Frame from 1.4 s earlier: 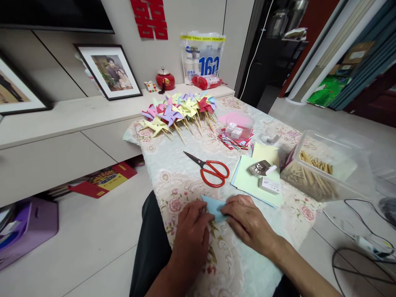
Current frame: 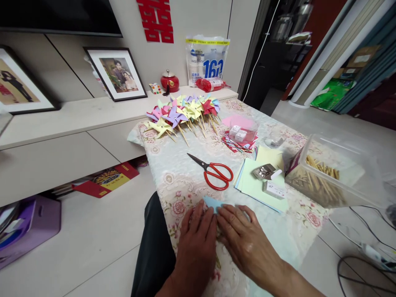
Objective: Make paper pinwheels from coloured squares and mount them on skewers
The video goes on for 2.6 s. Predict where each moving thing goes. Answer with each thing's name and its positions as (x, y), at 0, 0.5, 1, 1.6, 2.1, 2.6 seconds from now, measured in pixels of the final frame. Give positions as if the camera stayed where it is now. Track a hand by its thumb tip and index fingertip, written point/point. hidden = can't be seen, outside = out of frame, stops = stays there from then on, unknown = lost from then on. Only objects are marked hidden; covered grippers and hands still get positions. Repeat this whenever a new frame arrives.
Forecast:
light blue paper square: (213, 205) (220, 206) (220, 206) (211, 174) (207, 156) (201, 159)
left hand: (211, 228)/(218, 216) (213, 222)/(220, 214) (211, 206)/(220, 206) (202, 169)/(202, 167) (203, 149)/(196, 144) (201, 153)/(196, 148)
right hand: (224, 230)/(214, 217) (232, 226)/(223, 213) (230, 211)/(224, 210) (218, 177)/(221, 185) (221, 178)/(215, 173) (217, 177)/(214, 176)

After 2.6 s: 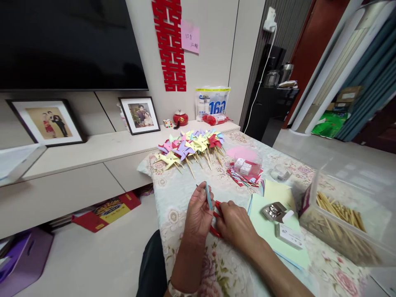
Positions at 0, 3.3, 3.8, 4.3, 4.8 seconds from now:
light blue paper square: (209, 197) (218, 206) (221, 209) (226, 204) (225, 197)
red-handled scissors: (215, 214) hidden hidden (273, 247) (245, 190)
left hand: (208, 191)/(204, 185) (215, 197)/(211, 193) (217, 199)/(214, 194) (221, 197)/(216, 192) (227, 198)/(221, 188)

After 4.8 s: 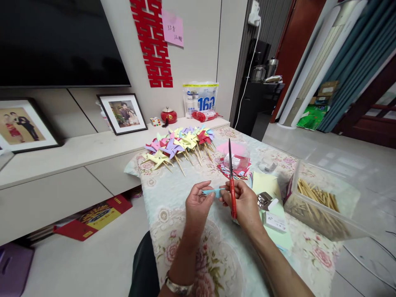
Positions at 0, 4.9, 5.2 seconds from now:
light blue paper square: (213, 192) (204, 201) (191, 200)
red-handled scissors: (232, 183) (242, 243) (216, 209)
left hand: (216, 193)/(209, 183) (200, 192)/(199, 183) (191, 192)/(188, 189)
right hand: (218, 190)/(225, 186) (237, 260)/(243, 275) (220, 217)/(223, 218)

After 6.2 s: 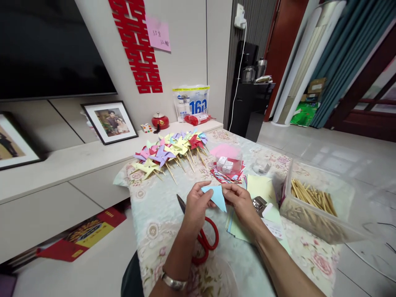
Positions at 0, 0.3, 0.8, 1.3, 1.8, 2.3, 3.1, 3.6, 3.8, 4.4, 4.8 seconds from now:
light blue paper square: (216, 196) (215, 199) (216, 198) (221, 192) (220, 193) (220, 193) (218, 193) (210, 197) (211, 198) (208, 195) (213, 200)
left hand: (216, 189)/(210, 184) (214, 192)/(211, 188) (202, 187)/(212, 190) (215, 196)/(215, 191) (217, 199)/(216, 191) (219, 201)/(218, 193) (220, 203)/(217, 194) (217, 198)/(214, 191) (218, 198)/(213, 190) (209, 195)/(203, 189) (216, 200)/(210, 192)
right hand: (221, 189)/(219, 189) (219, 192)/(217, 187) (218, 193)/(220, 195) (223, 186)/(224, 191) (223, 187)/(224, 191) (222, 187)/(224, 191) (221, 188)/(223, 191) (216, 192)/(217, 191) (216, 194)/(216, 191) (228, 182)/(218, 188) (217, 195)/(218, 189)

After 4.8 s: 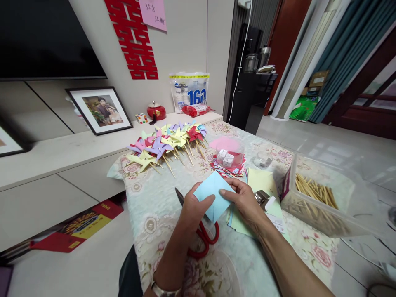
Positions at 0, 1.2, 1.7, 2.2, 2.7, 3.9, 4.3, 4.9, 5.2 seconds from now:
light blue paper square: (214, 195) (205, 189) (206, 187) (204, 185) (208, 185) (211, 185) (211, 185) (219, 198) (220, 204)
left hand: (218, 195)/(211, 186) (209, 187)/(206, 182) (210, 188)/(207, 184) (210, 187)/(207, 186) (212, 189)/(210, 191) (216, 192)/(215, 194) (215, 193)/(214, 196) (218, 197)/(216, 202) (220, 202)/(217, 208)
right hand: (219, 190)/(220, 183) (223, 184)/(226, 179) (216, 197)/(208, 198) (210, 202)/(206, 205) (214, 196)/(217, 203) (217, 196)/(220, 202) (216, 195)/(219, 203) (229, 184)/(228, 172) (223, 202)/(220, 177)

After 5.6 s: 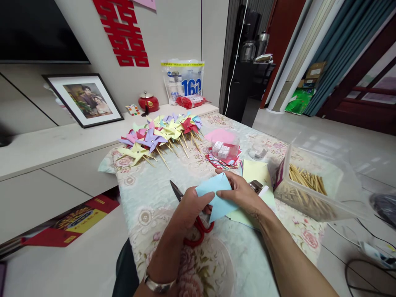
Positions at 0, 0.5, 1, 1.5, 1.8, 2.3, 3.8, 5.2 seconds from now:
light blue paper square: (216, 195) (214, 187) (206, 183) (197, 182) (198, 183) (201, 181) (203, 183) (205, 184)
left hand: (216, 194)/(213, 200) (217, 187)/(215, 188) (208, 182)/(207, 179) (201, 179)/(200, 178) (202, 181)/(202, 178) (206, 182)/(205, 180) (210, 186)/(207, 188) (213, 188)/(208, 192)
right hand: (218, 194)/(215, 171) (215, 185)/(216, 169) (216, 183)/(215, 168) (214, 187)/(207, 184) (211, 191)/(205, 192) (211, 190)/(210, 192) (214, 189)/(214, 193) (214, 190)/(215, 195)

